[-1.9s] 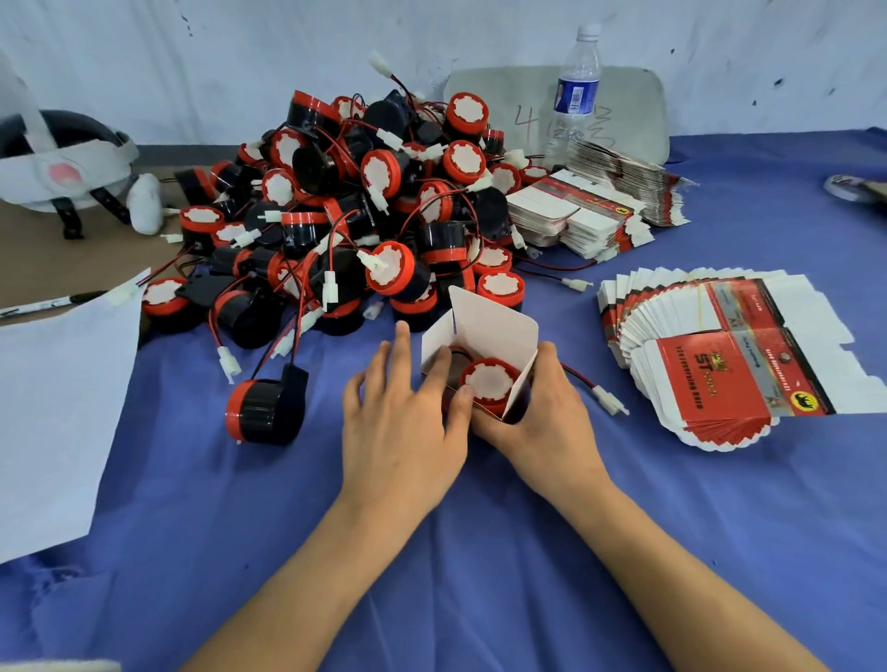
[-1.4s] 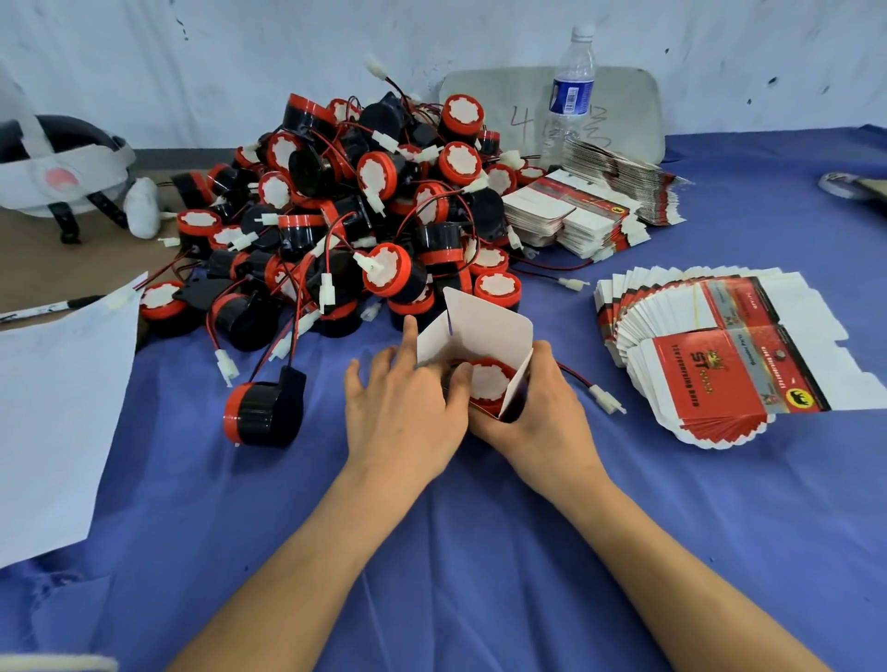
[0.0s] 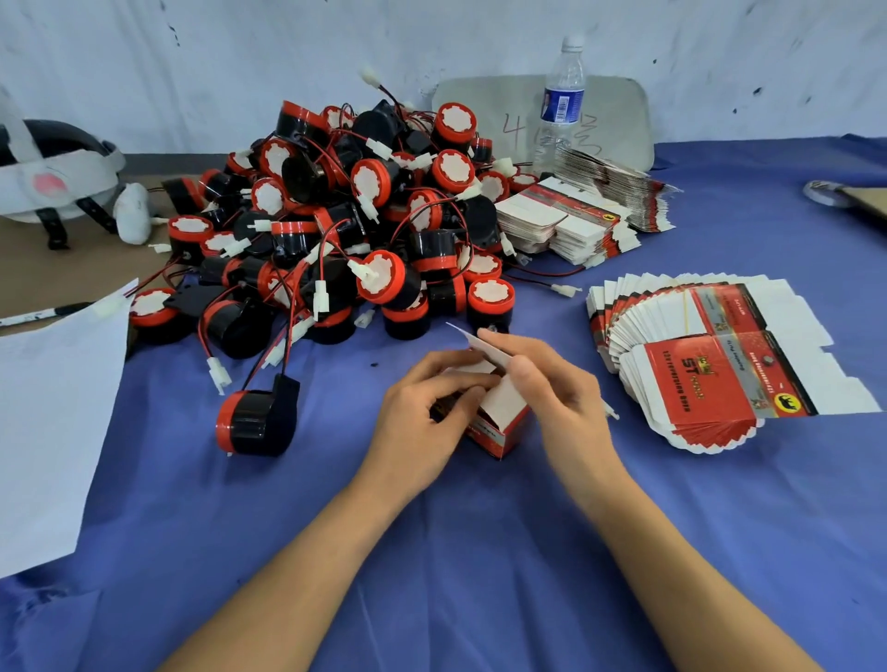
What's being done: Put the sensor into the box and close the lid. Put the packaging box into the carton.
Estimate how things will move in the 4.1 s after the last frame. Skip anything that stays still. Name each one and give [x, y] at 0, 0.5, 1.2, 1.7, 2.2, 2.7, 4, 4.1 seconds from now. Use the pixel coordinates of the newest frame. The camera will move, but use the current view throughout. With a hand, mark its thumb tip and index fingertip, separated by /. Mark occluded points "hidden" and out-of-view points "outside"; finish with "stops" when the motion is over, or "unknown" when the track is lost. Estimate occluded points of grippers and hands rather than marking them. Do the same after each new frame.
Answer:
red printed packaging box: [493, 399] [503, 399] [484, 405] [478, 399] [501, 401] outside hidden hidden
red printed packaging box: [743, 376] [743, 376] [743, 376] [743, 376] [743, 376] [743, 376] [726, 355] [728, 356]
left hand: [476, 387]/[496, 372] [487, 393]/[507, 373] [450, 396]/[469, 378] [449, 408]/[466, 388] [458, 397]/[470, 383] [466, 399]/[497, 399] [483, 415]/[506, 421] [485, 415]/[510, 420]
right hand: [502, 359]/[479, 335] [511, 357]/[503, 324] [473, 409]/[468, 390] [478, 427]/[462, 389] [487, 436]/[483, 374] outside [770, 371]/[704, 311] [772, 371]/[722, 305]

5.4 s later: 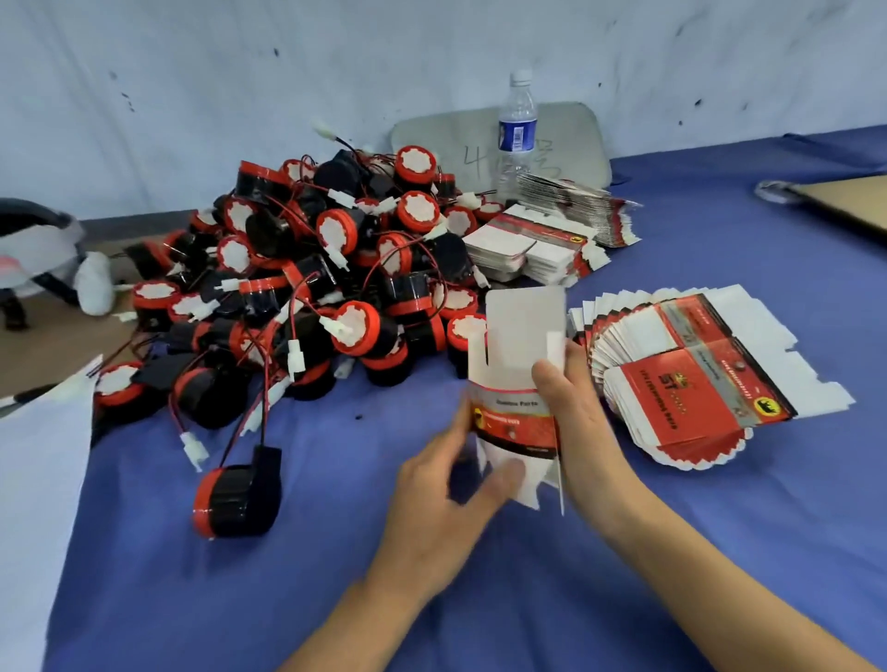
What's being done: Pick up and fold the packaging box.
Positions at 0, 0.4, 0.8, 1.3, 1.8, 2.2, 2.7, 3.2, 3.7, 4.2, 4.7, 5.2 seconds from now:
red printed packaging box: [517, 409] [515, 415] [489, 405] [476, 412] [487, 401] [497, 428] [489, 447] [467, 441] [478, 443] [483, 444] [487, 501] [493, 452]
left hand: [512, 460]/[478, 376] [561, 499]/[494, 379] [515, 445]/[431, 341] [429, 395]/[410, 337] [399, 383]/[442, 377] [459, 432]/[441, 346] [449, 438]/[452, 377] [437, 448]/[454, 390] [471, 421]/[472, 359] [467, 420]/[479, 401] [467, 423]/[493, 454] [531, 470]/[536, 416]
right hand: [510, 383]/[518, 336] [515, 432]/[475, 354] [499, 401]/[491, 335] [515, 369]/[495, 330] [472, 446]/[493, 339] [548, 375]/[509, 341] [521, 404]/[522, 329] [487, 408]/[477, 360] [502, 395]/[472, 404] [532, 363]/[473, 357] [492, 483]/[443, 409] [497, 401]/[474, 369]

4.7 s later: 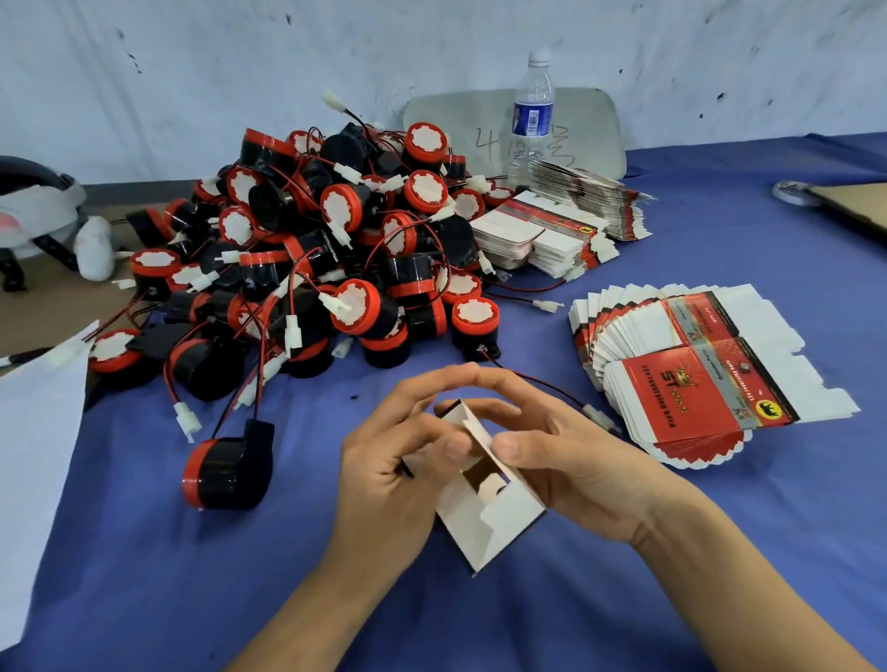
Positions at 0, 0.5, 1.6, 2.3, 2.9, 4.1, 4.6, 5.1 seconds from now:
red printed packaging box: [478, 488] [487, 439] [480, 432] [488, 451] [511, 413] [456, 420] [446, 417] [454, 420]
left hand: [462, 408]/[487, 441] [525, 460]/[533, 405] [493, 425]/[461, 354] [480, 419]/[434, 331] [456, 396]/[526, 420] [457, 452]/[495, 402] [460, 485]/[475, 402] [460, 458]/[498, 399]
right hand: [484, 469]/[439, 393] [494, 387]/[473, 354] [477, 439]/[511, 375] [460, 450]/[503, 399] [531, 380]/[567, 353] [501, 385]/[462, 368] [507, 406]/[463, 338] [510, 427]/[475, 365]

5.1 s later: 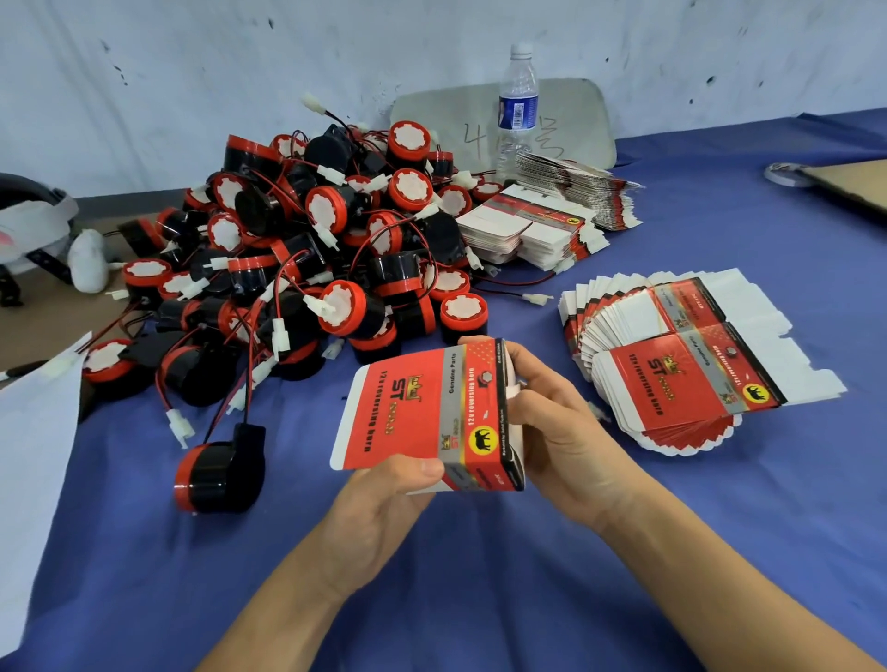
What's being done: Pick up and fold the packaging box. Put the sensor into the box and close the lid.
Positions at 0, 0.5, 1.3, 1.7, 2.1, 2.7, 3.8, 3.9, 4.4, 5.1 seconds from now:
red printed packaging box: [437, 416] [435, 414] [426, 409] [449, 424] [461, 427] [451, 397] [433, 377] [433, 376] [439, 378] [433, 402]
red and black round sensor with wire: [463, 317] [463, 317] [463, 317] [463, 317] [463, 317] [464, 310] [468, 350] [471, 349] [462, 382] [458, 386]
left hand: [442, 452]/[478, 393] [446, 444]/[465, 379] [423, 431]/[442, 369] [506, 518]/[504, 446] [512, 498]/[488, 465] [469, 422]/[439, 352] [479, 422]/[370, 320] [480, 421]/[363, 319] [486, 424]/[404, 320] [467, 426]/[444, 379]
right hand: [494, 421]/[456, 360] [505, 421]/[453, 334] [485, 397]/[456, 324] [495, 359]/[443, 387] [502, 389]/[515, 434] [466, 329]/[442, 298] [433, 365]/[463, 311] [437, 362]/[468, 307] [458, 393]/[467, 367] [379, 369]/[380, 360]

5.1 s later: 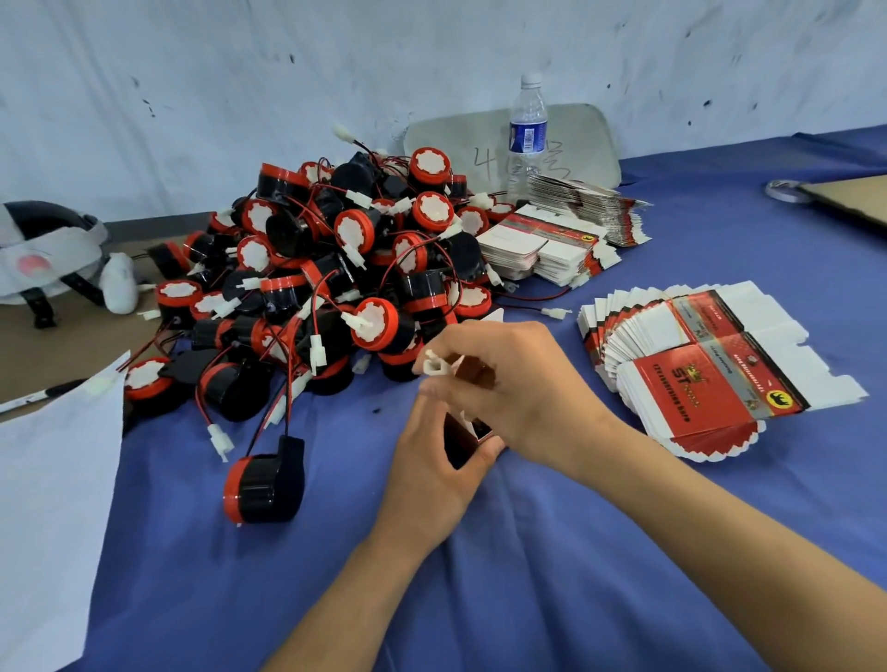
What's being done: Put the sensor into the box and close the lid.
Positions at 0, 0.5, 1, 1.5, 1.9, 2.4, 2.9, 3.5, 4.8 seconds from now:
red printed packaging box: [468, 413] [482, 397] [471, 385] [471, 383] [472, 386] [470, 387] [473, 387] [475, 404] [461, 427]
left hand: [500, 436]/[480, 390] [501, 437]/[471, 358] [510, 432]/[456, 347] [501, 442]/[458, 351] [500, 438]/[463, 351] [496, 439]/[460, 346] [490, 443]/[460, 349] [472, 400]/[480, 366] [448, 408]/[453, 377]
right hand: [423, 380]/[424, 372] [490, 339]/[500, 334] [474, 389]/[474, 385] [479, 428]/[502, 448] [477, 395]/[454, 380] [480, 404]/[454, 411] [479, 431]/[479, 443] [492, 383]/[478, 362] [471, 409]/[458, 383]

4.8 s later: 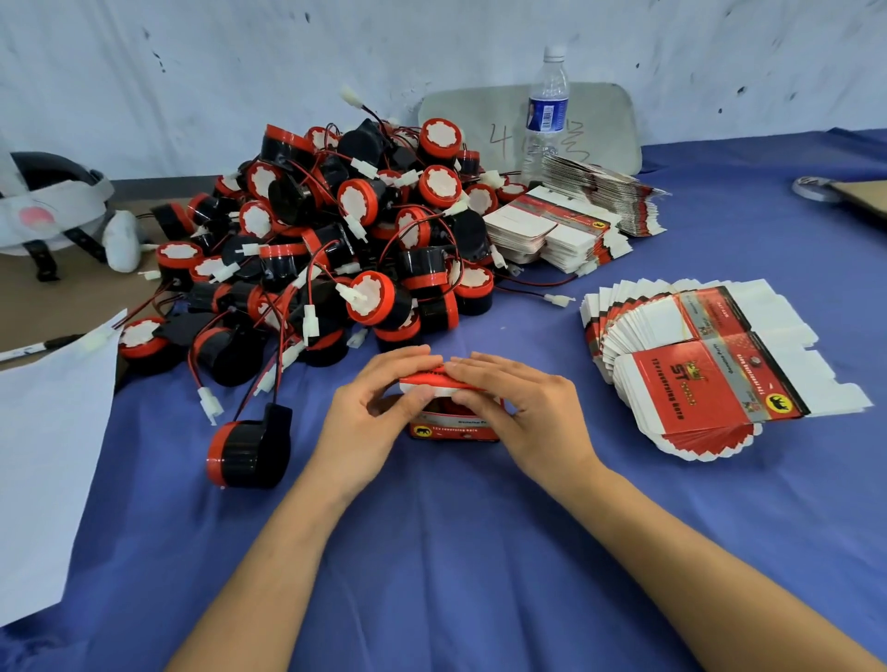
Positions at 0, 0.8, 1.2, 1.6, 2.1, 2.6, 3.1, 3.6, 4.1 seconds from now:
red printed packaging box: [449, 407] [453, 407] [457, 405] [460, 405] [458, 403] [459, 407] [479, 417] [525, 481] outside
left hand: [437, 387]/[444, 357] [434, 411]/[449, 378] [441, 403]/[454, 371] [445, 412]/[449, 374] [437, 418]/[451, 387] [453, 424]/[448, 376] [460, 415]/[452, 370] [490, 432]/[501, 412] [831, 393]/[784, 297]
right hand: [460, 390]/[450, 363] [475, 413]/[462, 376] [482, 404]/[468, 372] [483, 412]/[468, 383] [492, 423]/[468, 390] [479, 425]/[466, 376] [497, 390]/[495, 384] [518, 440]/[511, 440] outside

